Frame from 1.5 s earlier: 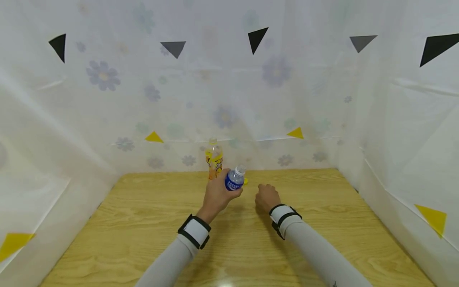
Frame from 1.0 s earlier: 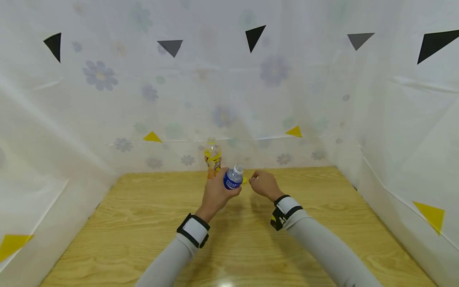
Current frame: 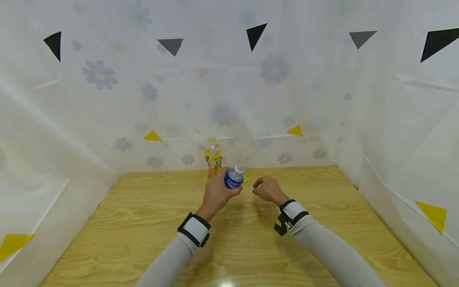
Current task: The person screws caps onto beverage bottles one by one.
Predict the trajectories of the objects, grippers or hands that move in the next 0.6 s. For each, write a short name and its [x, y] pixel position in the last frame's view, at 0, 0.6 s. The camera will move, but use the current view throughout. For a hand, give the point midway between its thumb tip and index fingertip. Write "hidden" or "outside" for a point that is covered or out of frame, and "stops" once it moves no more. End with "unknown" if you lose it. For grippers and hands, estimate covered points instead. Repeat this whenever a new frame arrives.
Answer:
right hand: [255, 190] [253, 175]

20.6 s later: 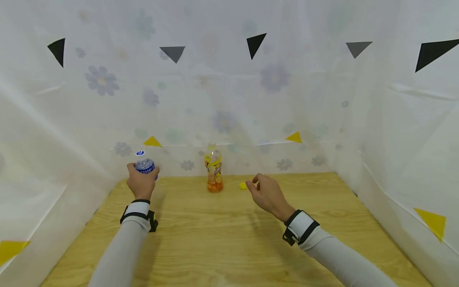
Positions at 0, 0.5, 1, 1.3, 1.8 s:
left hand: [150, 165] [147, 170] [147, 170] [145, 166] [167, 126]

